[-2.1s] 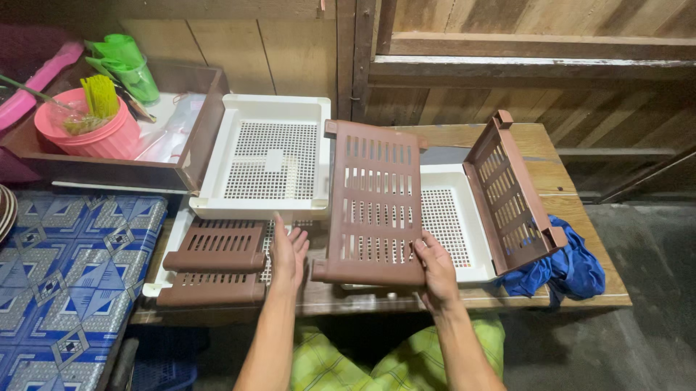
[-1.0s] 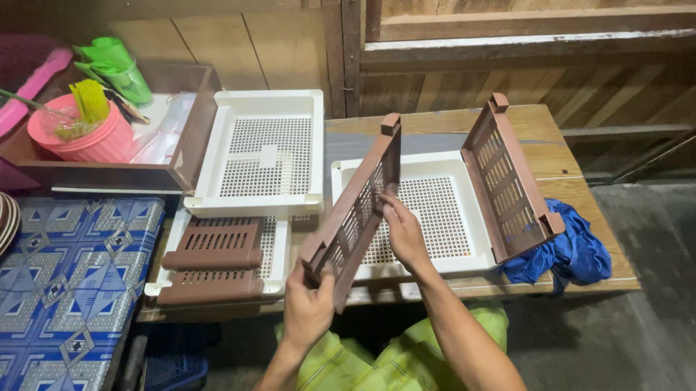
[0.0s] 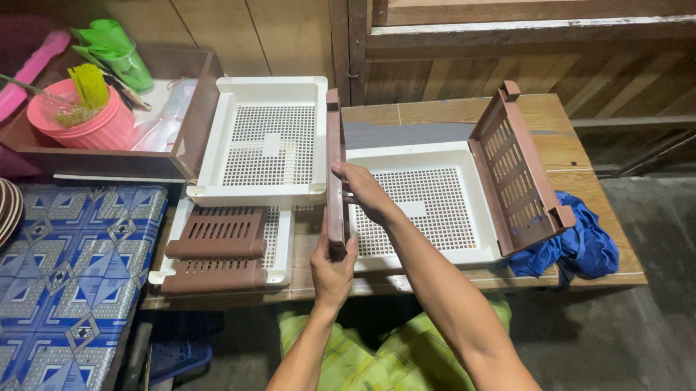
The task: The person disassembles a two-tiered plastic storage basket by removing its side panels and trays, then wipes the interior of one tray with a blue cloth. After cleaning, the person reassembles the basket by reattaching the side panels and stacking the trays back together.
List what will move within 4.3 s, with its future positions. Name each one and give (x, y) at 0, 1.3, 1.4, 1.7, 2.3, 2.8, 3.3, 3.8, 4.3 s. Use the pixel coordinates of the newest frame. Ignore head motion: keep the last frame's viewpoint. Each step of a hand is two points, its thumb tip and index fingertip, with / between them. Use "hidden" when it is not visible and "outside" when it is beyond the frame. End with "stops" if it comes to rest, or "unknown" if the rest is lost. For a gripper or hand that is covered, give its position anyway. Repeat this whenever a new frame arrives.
brown slotted side panel: (336, 182) (336, 182) (335, 187) (339, 181) (350, 172) (341, 174) (336, 181) (356, 238) (356, 238)
left hand: (355, 239)/(329, 210) (361, 240)/(329, 209) (365, 245)/(325, 219) (360, 252)/(336, 233) (351, 247)/(344, 236) (353, 247)/(344, 233) (353, 259)/(326, 233) (265, 187)/(273, 194) (274, 165)/(271, 168)
right hand: (338, 164)/(328, 170) (350, 171)/(341, 184) (378, 166)/(375, 164) (515, 233)/(545, 253) (498, 242)/(503, 240) (497, 239)/(501, 237) stops

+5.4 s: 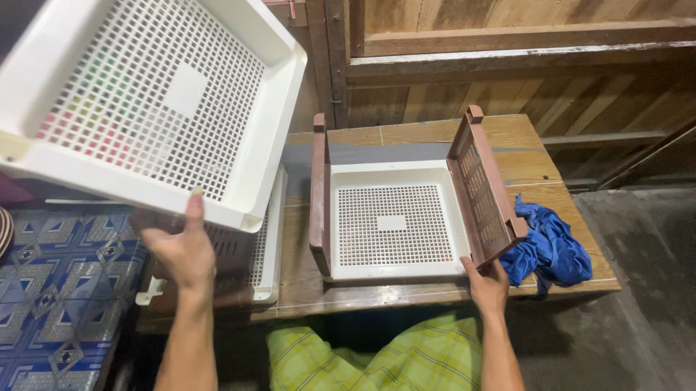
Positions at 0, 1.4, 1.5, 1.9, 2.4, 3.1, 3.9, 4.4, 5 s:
white perforated tray: (391, 222) (413, 260) stops
white perforated tray: (179, 92) (406, 144) (408, 149) (410, 161) (412, 168) stops
brown slotted side panel: (483, 189) (499, 251) stops
left hand: (200, 193)/(158, 186) (308, 145)/(322, 141) (314, 155)/(322, 144) (319, 165)/(331, 157) (320, 167)/(334, 161) (316, 168)/(330, 162) (316, 165)/(329, 159) (320, 168)/(334, 162) (327, 177)/(330, 165)
right hand: (465, 259)/(473, 252) (524, 161)/(530, 128) (524, 168)/(534, 136) (522, 177)/(533, 148) (521, 182)/(528, 154) (522, 183)/(532, 156) (522, 182)/(532, 156) (524, 182)/(529, 153) (527, 180)/(517, 168)

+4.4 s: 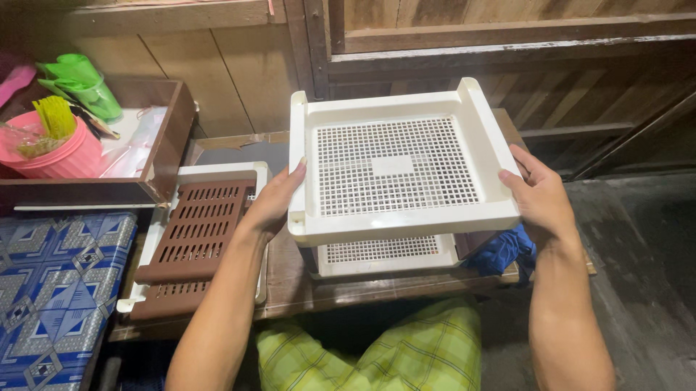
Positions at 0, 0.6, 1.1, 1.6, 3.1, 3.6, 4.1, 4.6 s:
brown slotted side panel: (309, 260) (309, 260) (309, 260) (309, 260) (309, 260) (305, 264) (292, 268) (292, 268)
white perforated tray: (384, 252) (384, 252) (384, 252) (384, 252) (384, 252) (385, 257) (371, 258) (370, 258)
white perforated tray: (393, 165) (391, 166) (392, 164) (399, 168) (399, 168) (381, 170) (369, 171) (371, 174)
brown slotted side panel: (472, 242) (472, 242) (472, 242) (472, 242) (472, 242) (466, 244) (455, 244) (455, 245)
left hand: (303, 166)/(317, 160) (311, 176)/(314, 163) (312, 176)/(315, 160) (394, 206)/(362, 153) (311, 137)/(284, 135) (295, 170)/(297, 146) (282, 173)/(281, 152) (273, 206)/(272, 187)
right hand: (500, 176)/(504, 149) (503, 174)/(493, 163) (504, 171)/(497, 161) (532, 225)/(521, 194) (553, 166)/(508, 157) (495, 167)/(471, 155) (480, 168)/(458, 151) (489, 226)/(528, 206)

